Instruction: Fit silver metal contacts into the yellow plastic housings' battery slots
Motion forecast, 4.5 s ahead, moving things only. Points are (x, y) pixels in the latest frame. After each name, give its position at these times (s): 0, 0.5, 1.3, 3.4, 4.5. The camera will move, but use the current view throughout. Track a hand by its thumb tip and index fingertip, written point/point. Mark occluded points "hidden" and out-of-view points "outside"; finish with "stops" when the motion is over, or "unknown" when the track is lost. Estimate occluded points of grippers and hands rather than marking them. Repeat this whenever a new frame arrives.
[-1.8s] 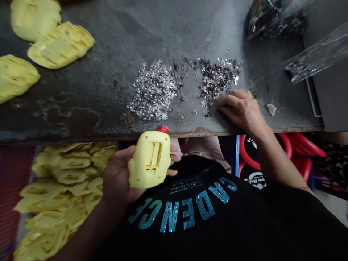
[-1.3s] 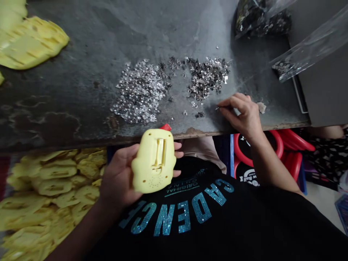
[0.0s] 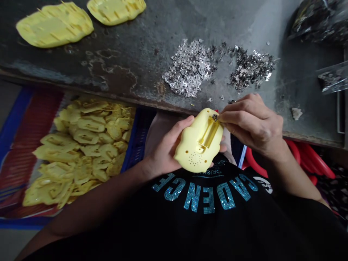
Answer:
yellow plastic housing: (200, 141) (202, 141) (197, 143) hidden (196, 135)
small silver metal contact: (215, 117) (213, 120) (209, 121) hidden hidden
right hand: (221, 123)/(213, 119) (222, 128)/(209, 122) (219, 126)/(206, 121) (215, 132)/(211, 129) (212, 130)/(211, 129)

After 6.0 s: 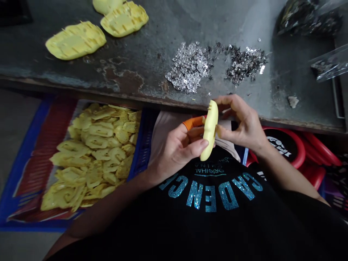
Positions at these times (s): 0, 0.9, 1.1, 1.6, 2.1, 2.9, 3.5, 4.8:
yellow plastic housing: (210, 130) (175, 116) (187, 122) (199, 132) (200, 133) (200, 131) (204, 133) (203, 131)
small silver metal contact: hidden hidden (204, 102) (205, 120) (204, 122) (205, 123) (210, 124) (208, 125)
left hand: (209, 144)/(210, 120) (159, 109)/(187, 107) (170, 112)/(198, 113) (187, 120)/(211, 118) (188, 122)/(213, 119) (189, 127)/(206, 109) (194, 129)/(212, 116) (196, 135)/(203, 107)
right hand: (213, 128)/(212, 108) (208, 92)/(209, 96) (203, 98)/(203, 101) (201, 127)/(206, 114) (197, 121)/(207, 113) (208, 124)/(208, 126) (209, 123)/(212, 127) (213, 130)/(208, 129)

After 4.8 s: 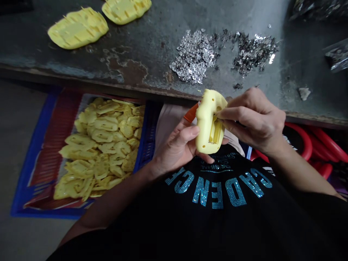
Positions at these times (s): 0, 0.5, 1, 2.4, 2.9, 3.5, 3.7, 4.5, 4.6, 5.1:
yellow plastic housing: (210, 122) (211, 122) (212, 122) (177, 95) (115, 92) hidden hidden hidden hidden hidden
yellow plastic housing: (127, 9) (127, 9) (127, 9) (127, 9) (134, 8) (125, 10) (174, 79) (207, 97) (207, 98) (198, 105)
small silver metal contact: hidden hidden hidden hidden hidden hidden hidden (250, 87) (250, 86) (243, 81)
left hand: (204, 124)/(209, 98) (204, 125)/(210, 99) (205, 123)/(213, 100) (170, 108)/(173, 99) (131, 118)/(93, 96) (100, 87)/(85, 62) (164, 84)/(178, 72) (193, 76)/(216, 82) (191, 75)/(216, 85) (189, 82)/(211, 94)
right hand: (221, 120)/(216, 119) (220, 119)/(219, 118) (224, 117)/(225, 119) (182, 94)/(165, 46) (149, 34)/outside (144, 45)/(160, 65) (189, 106)/(180, 105) (252, 89)/(250, 89) (254, 88)/(250, 85) (247, 84)/(243, 85)

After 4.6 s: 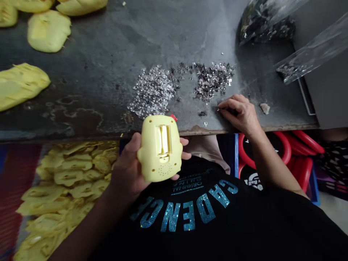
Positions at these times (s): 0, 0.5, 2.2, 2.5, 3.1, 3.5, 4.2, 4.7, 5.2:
yellow plastic housing: (160, 148) (159, 151) (170, 172) (171, 171) (170, 172) (170, 169) (175, 167) (181, 174) (153, 132)
small silver metal contact: (217, 109) (209, 106) (183, 146) (186, 146) (181, 148) (180, 147) hidden hidden (173, 152)
left hand: (138, 131)/(173, 127) (141, 132)/(175, 129) (168, 142)/(195, 149) (171, 143)/(194, 148) (166, 147)/(190, 146) (154, 149)/(185, 138) (167, 170)/(182, 149) unknown
right hand: (221, 110)/(218, 107) (213, 109)/(210, 110) (190, 152)/(181, 153) (193, 155)/(183, 152) (193, 154)/(180, 149) (189, 151)/(178, 146) (184, 158)/(186, 143) (191, 161)/(187, 150) (221, 107)/(218, 105)

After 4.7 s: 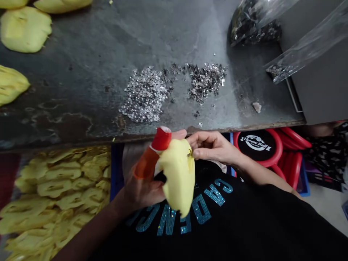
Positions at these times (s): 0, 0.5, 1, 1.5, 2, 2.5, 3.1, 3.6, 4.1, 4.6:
yellow plastic housing: (178, 175) (148, 135) (170, 156) (166, 172) (172, 168) (180, 158) (193, 164) (162, 148) (172, 162) (170, 170)
small silver metal contact: hidden (216, 103) (190, 136) (178, 154) (176, 156) hidden hidden hidden hidden hidden
small silver metal contact: hidden hidden hidden hidden hidden hidden hidden (199, 124) (171, 154) (166, 164)
right hand: (188, 162)/(183, 150) (216, 107)/(212, 105) (196, 138)/(193, 137) (180, 163)/(181, 158) (185, 163)/(178, 159) (182, 158)/(174, 133) (198, 159)/(197, 138) (199, 124)/(199, 124) (169, 155)/(172, 153) (159, 178)/(168, 154)

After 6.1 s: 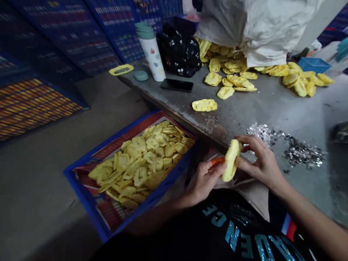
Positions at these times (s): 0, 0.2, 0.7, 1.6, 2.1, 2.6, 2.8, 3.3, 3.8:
yellow plastic housing: (232, 159) (208, 154) hidden hidden hidden hidden hidden hidden hidden
yellow plastic housing: (204, 105) (204, 105) (200, 103) (269, 231) (269, 185) (272, 188) (278, 192) (278, 195) (280, 197)
small silver metal contact: hidden hidden hidden hidden (309, 177) (309, 180) (297, 183) (290, 182) (293, 185)
left hand: (227, 163)/(231, 164) (201, 155)/(205, 153) (179, 151)/(184, 147) (245, 226)/(269, 218) (269, 178)/(267, 173) (268, 170)/(275, 181) (277, 175)/(285, 187) (279, 179)/(290, 192) (285, 180)/(294, 192)
right hand: (236, 157)/(234, 144) (212, 147)/(207, 135) (206, 112)/(200, 101) (316, 162)/(311, 157) (315, 182)/(306, 182) (309, 183)/(307, 183) (301, 189)/(298, 187) (294, 190)/(287, 186) (299, 194)/(292, 186)

